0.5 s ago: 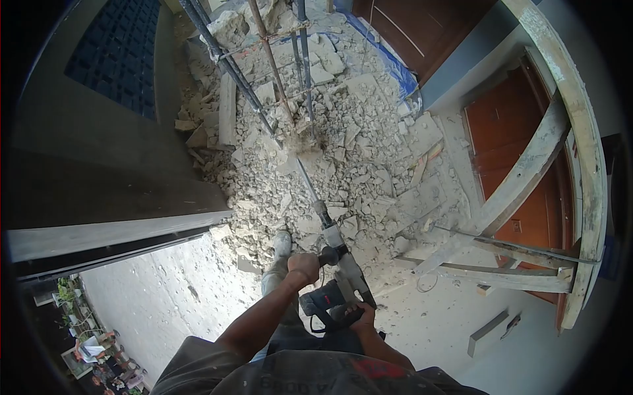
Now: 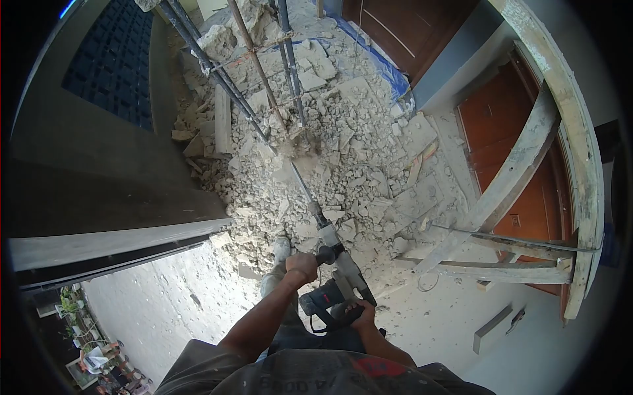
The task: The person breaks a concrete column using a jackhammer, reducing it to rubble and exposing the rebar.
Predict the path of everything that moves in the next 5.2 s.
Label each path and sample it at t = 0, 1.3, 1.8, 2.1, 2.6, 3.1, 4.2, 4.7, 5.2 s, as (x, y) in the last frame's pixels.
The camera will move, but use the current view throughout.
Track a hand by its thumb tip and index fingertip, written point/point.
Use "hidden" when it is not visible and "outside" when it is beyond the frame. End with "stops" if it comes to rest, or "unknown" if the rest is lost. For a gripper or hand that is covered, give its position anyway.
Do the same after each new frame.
gray and blue electric jackhammer: (342, 261) (353, 269) (361, 281) (337, 275) (347, 277) (346, 267) (326, 260) (318, 278) (326, 285)
left hand: (311, 268)/(310, 266) (318, 280)/(315, 273) (327, 294)/(323, 286) (309, 281)/(306, 274) (316, 286)/(309, 277) (311, 278)/(307, 268) (287, 252)/(285, 246) (288, 284)/(285, 278) (298, 289)/(293, 281)
right hand: (359, 300)/(357, 302) (373, 313)/(374, 308) (380, 322)/(380, 319) (348, 312)/(348, 310) (362, 315)/(360, 312) (361, 308)/(359, 310) (336, 299)/(334, 294) (327, 323)/(326, 320) (338, 325)/(337, 322)

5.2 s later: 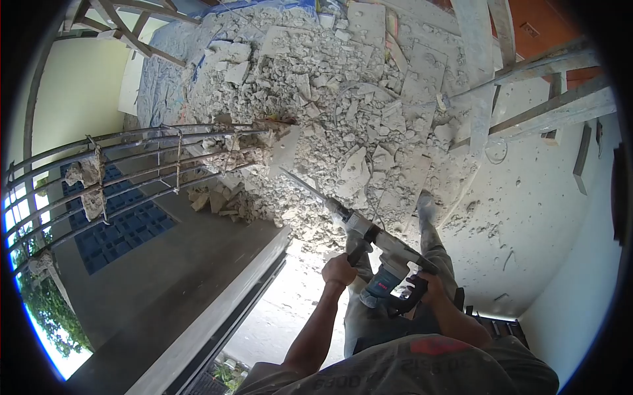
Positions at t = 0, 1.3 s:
gray and blue electric jackhammer: (382, 243) (351, 225)
left hand: (354, 267)/(347, 262) (322, 243)/(321, 238)
right hand: (419, 274)/(418, 270) (388, 253)/(390, 255)

